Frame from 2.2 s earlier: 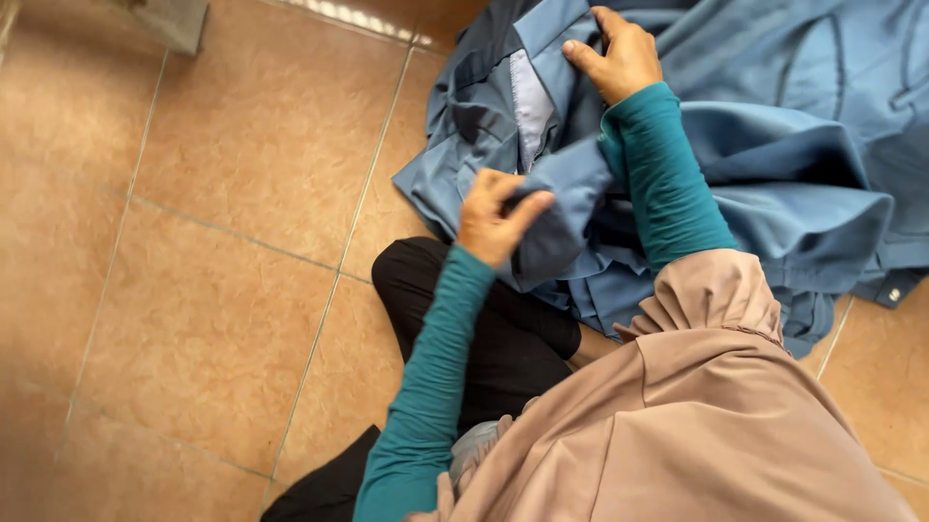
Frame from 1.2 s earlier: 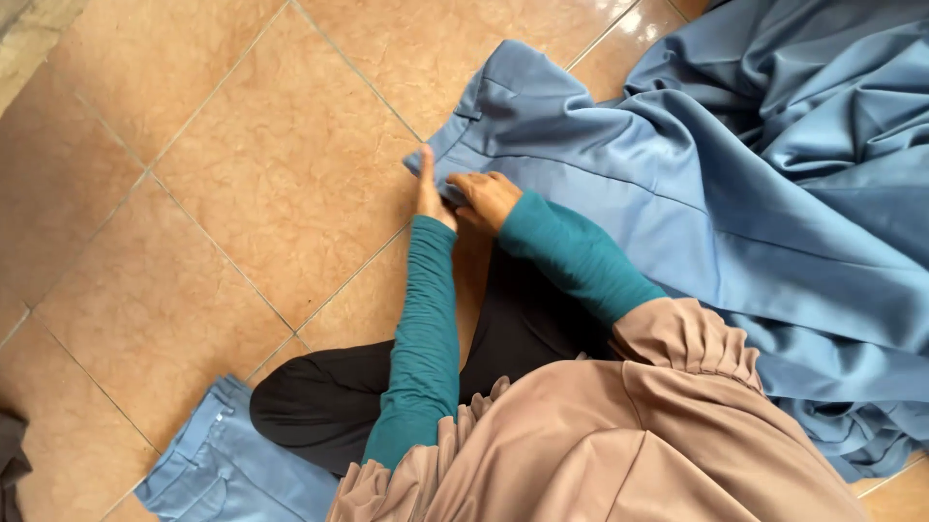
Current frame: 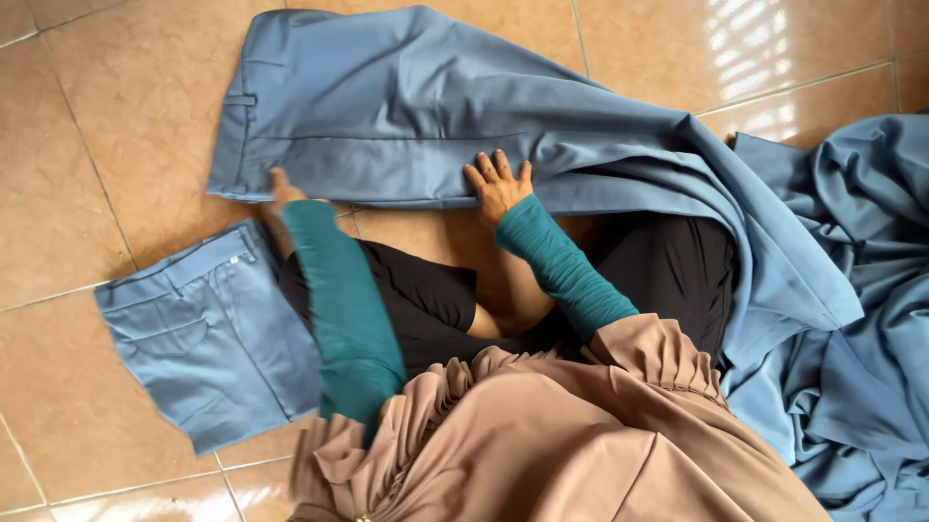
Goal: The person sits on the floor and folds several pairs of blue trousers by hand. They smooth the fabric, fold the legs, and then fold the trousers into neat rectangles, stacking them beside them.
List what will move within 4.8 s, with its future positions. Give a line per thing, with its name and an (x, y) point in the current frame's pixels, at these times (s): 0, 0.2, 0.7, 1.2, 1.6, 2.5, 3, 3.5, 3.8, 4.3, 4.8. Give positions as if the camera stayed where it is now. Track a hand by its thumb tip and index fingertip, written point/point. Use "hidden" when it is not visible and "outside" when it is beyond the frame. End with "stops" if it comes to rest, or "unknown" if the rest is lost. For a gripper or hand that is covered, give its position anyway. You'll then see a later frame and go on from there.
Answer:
blue trousers: (508, 130) (504, 122) (496, 137) (477, 138) (498, 135) (435, 71) (431, 99) (425, 116) (429, 106) (436, 110) (441, 139)
left hand: (283, 158)/(289, 179) (390, 168)/(404, 184) (438, 197)/(448, 204) (435, 183)/(452, 192) (429, 175)/(446, 182) (421, 67)/(457, 72) (269, 139)/(292, 131) (462, 189)/(455, 150) (450, 165)/(454, 149) (413, 143)/(422, 111) (465, 220)/(462, 201)
right hand: (489, 201)/(467, 169) (477, 194)/(467, 168) (522, 204)/(524, 198) (526, 206)/(525, 215) (541, 199)/(540, 198) (715, 78)/(717, 56) (510, 177)/(506, 176) (505, 186)/(505, 175) (571, 153)/(563, 135) (758, 64)/(729, 29) (697, 132)/(698, 129)

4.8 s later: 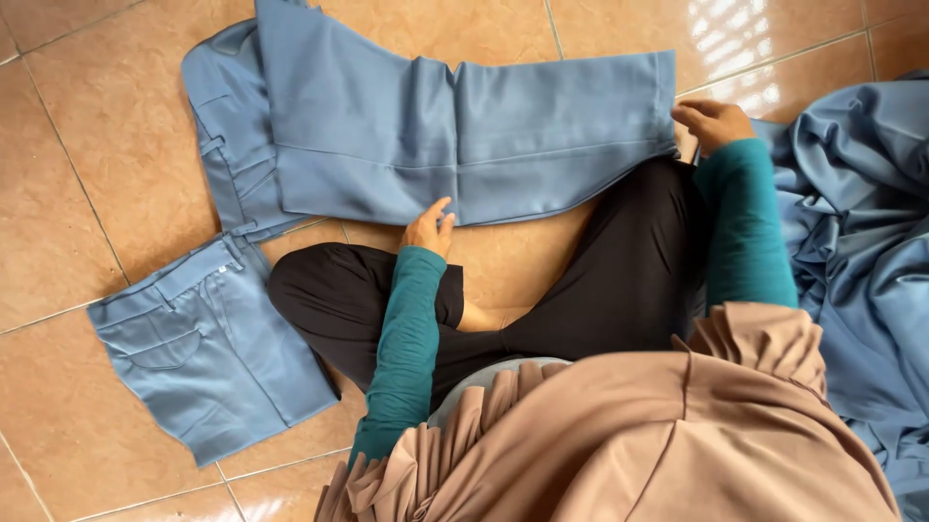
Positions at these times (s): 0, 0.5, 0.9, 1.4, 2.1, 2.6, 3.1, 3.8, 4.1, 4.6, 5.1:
blue trousers: (421, 138) (419, 138) (448, 122) (466, 120) (378, 126) (376, 127) (448, 110) (470, 100) (468, 105) (466, 96) (454, 107)
left hand: (450, 217)/(447, 198) (458, 179)/(442, 154) (453, 173)/(437, 150) (535, 167)/(533, 140) (357, 115)/(385, 117) (362, 153)/(345, 142) (479, 147)/(462, 125) (485, 136)/(451, 100) (533, 99)/(529, 67) (516, 91)/(503, 60) (505, 150)/(481, 118)
right hand: (674, 115)/(676, 112) (635, 143)/(664, 131) (714, 111)/(777, 54) (740, 65)/outside (502, 85)/(509, 43) (526, 134)/(533, 129) (665, 75)/(672, 77) (658, 65)/(682, 34) (541, 92)/(541, 59) (643, 21)/outside (655, 89)/(691, 60)

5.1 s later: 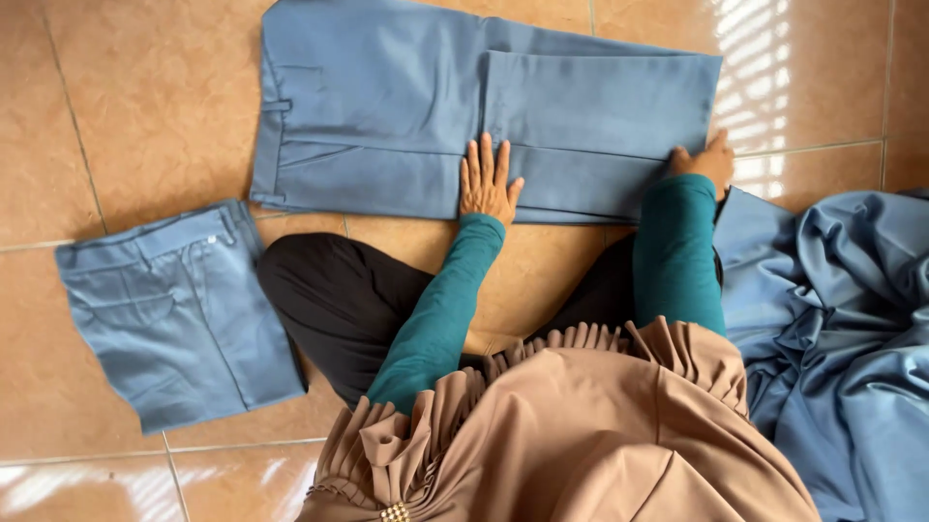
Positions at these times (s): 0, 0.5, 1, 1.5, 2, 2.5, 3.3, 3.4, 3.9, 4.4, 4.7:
blue trousers: (479, 123) (504, 139) (465, 167) (486, 144) (500, 148) (474, 166) (466, 145) (469, 145) (482, 150) (486, 145) (487, 142)
left hand: (522, 179)/(506, 143) (525, 238)/(515, 184) (539, 263)/(529, 264) (474, 204)/(470, 211) (414, 179)/(374, 174) (401, 214)/(401, 206) (464, 162)/(447, 135) (436, 179)/(419, 157) (508, 221)/(509, 189) (462, 155)/(438, 123) (480, 141)/(464, 106)
right hand: (676, 149)/(714, 130) (721, 163)/(733, 135) (449, 158)/(482, 89) (516, 226)/(508, 188) (490, 263)/(509, 209) (508, 264)/(502, 202) (525, 210)/(535, 193) (530, 206)/(540, 192) (517, 202)/(526, 173) (542, 157)/(572, 130) (526, 143)/(550, 110)

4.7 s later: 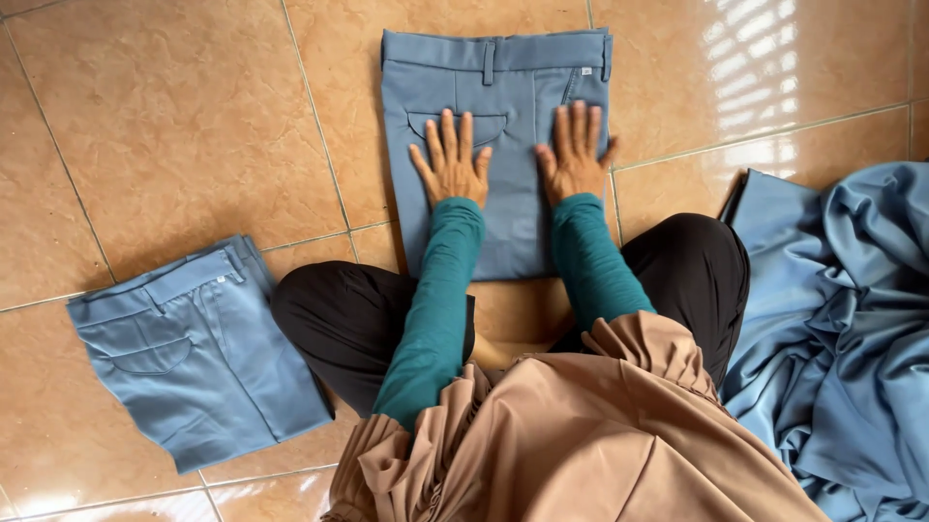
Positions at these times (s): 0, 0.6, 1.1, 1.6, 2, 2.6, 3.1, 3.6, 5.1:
blue trousers: (496, 149) (500, 141) (494, 143) (500, 154) (521, 142) (446, 165) (175, 357) (226, 352) (209, 365)
left hand: (488, 149)/(469, 115) (493, 82)/(492, 48) (507, 162)/(493, 128) (436, 180)/(398, 161) (456, 173)/(420, 170) (366, 137)/(344, 132) (108, 371)/(98, 367) (188, 378)/(178, 385) (248, 264)/(211, 262)
right hand: (538, 146)/(559, 108) (523, 78)/(538, 39) (514, 140)/(527, 104) (541, 159)/(547, 131) (583, 161)/(617, 138) (483, 162)/(495, 134) (218, 327)/(219, 289) (286, 361)/(299, 326) (241, 259)/(211, 232)

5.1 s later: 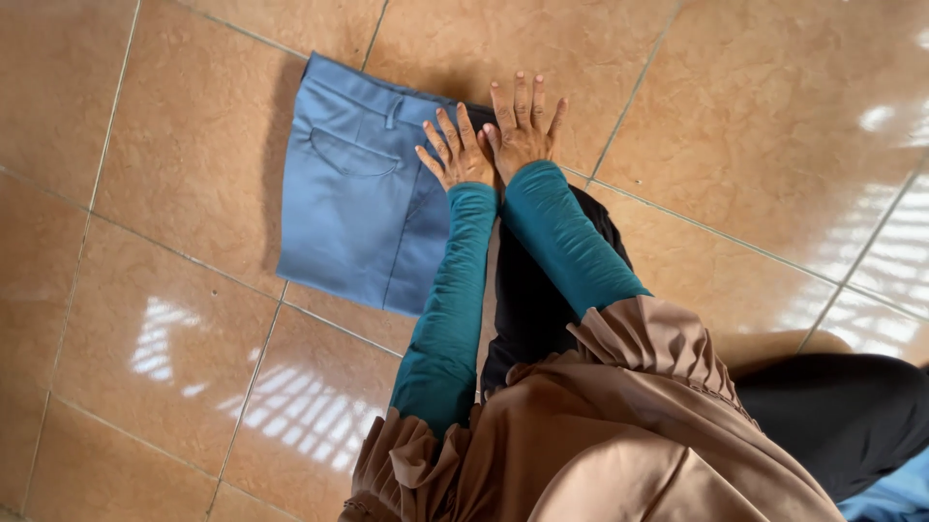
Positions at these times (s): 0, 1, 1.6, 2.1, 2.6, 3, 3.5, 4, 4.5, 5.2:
left hand: (480, 133)/(458, 108) (682, 158)/(679, 125) outside outside (904, 479)/(907, 471) (921, 354)/outside outside outside outside outside
right hand: (489, 125)/(494, 83) (695, 156)/(725, 132) outside outside outside outside outside outside outside outside

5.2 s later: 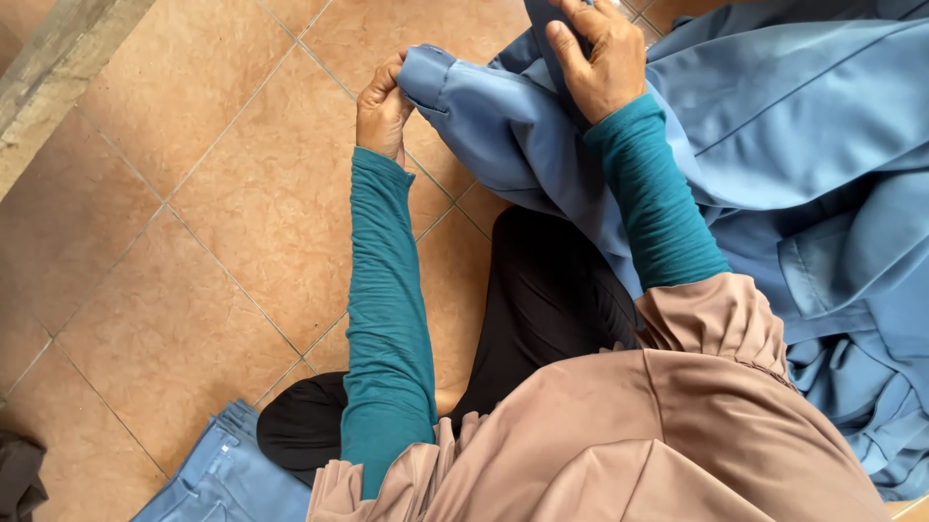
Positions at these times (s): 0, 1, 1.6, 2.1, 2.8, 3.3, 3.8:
blue trousers: (697, 123) (609, 140) (427, 188) (394, 203) (326, 256) (254, 273) (150, 289)
left hand: (413, 85)/(414, 87) (386, 179)/(395, 193) (273, 303)/(304, 306) (313, 265)/(343, 258) (316, 307)/(363, 291) (217, 283)/(257, 251) (132, 304)/(151, 268)
right hand: (550, 29)/outside (420, 216)/(420, 213) (403, 258)/(406, 256) (442, 250)/(445, 250) (420, 262)/(428, 261) (437, 214)/(440, 220) unknown

